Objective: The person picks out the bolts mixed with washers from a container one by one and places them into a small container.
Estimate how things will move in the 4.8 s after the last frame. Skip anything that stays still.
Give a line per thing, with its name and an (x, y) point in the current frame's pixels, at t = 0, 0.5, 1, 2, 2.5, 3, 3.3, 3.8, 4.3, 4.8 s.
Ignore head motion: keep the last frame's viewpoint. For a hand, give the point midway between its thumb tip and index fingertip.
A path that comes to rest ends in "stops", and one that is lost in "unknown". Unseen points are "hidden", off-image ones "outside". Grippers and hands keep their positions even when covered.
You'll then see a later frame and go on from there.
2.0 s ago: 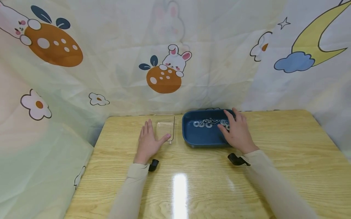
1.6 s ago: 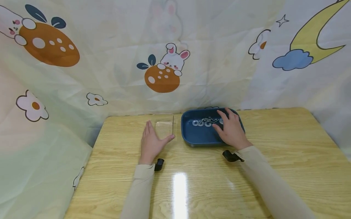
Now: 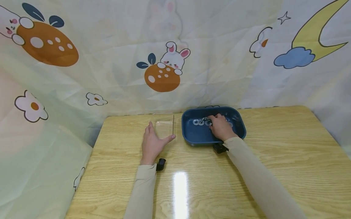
silver metal bolt: hidden hidden (210, 121) (209, 120) (207, 121) (205, 120) (202, 121) (198, 120) (192, 120) (187, 120)
right hand: (211, 122) (212, 123) (212, 123) (210, 121) (208, 121) (205, 121) (202, 120) (198, 120) (192, 120) (186, 120)

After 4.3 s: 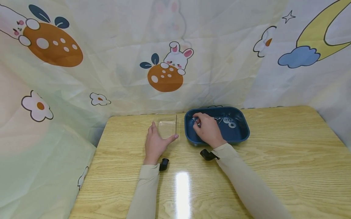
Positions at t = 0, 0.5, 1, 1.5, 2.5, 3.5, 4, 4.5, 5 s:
silver metal bolt: (195, 120) (190, 120) (185, 120) (181, 121) (174, 123) (160, 131) stops
right hand: (195, 120) (189, 120) (185, 120) (181, 121) (174, 123) (175, 123) (179, 122) (185, 121) (191, 121)

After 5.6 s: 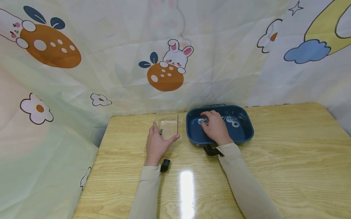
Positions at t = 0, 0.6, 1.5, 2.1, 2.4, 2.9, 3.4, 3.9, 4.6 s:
silver metal bolt: hidden hidden hidden (207, 128) (207, 129) (206, 126) (206, 124) (204, 122) (198, 121)
right hand: (202, 118) (206, 120) (206, 123) (209, 127) (209, 129) (208, 126) (208, 123) (206, 121) (200, 121)

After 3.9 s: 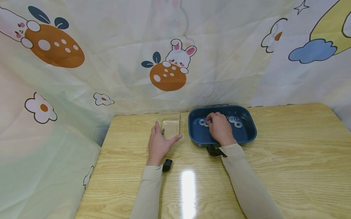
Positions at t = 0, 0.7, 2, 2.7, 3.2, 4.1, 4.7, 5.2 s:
silver metal bolt: (207, 122) (200, 121) (183, 124) (177, 127) (177, 129) (168, 132) stops
right hand: (209, 121) (202, 121) (185, 125) (179, 128) (177, 128) (178, 127) (184, 126) (190, 125)

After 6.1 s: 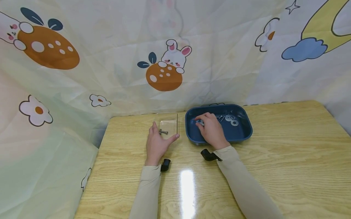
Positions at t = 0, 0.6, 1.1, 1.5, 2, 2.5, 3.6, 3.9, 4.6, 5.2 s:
silver metal bolt: hidden hidden hidden hidden hidden (209, 127) (208, 130) (207, 128) (206, 123) (202, 122)
right hand: (196, 122) (202, 121) (206, 122) (207, 124) (207, 127) (209, 129) (209, 131) (208, 128) (207, 123) (203, 122)

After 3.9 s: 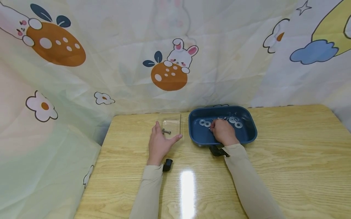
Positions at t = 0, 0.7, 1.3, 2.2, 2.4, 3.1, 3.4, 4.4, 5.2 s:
silver metal bolt: (211, 129) (210, 124) (207, 123) (199, 123) (195, 124) (185, 125) (182, 126) (177, 129) (167, 135)
right hand: (212, 129) (211, 124) (207, 123) (198, 124) (196, 125) (185, 127) (183, 126) (177, 129) (179, 128)

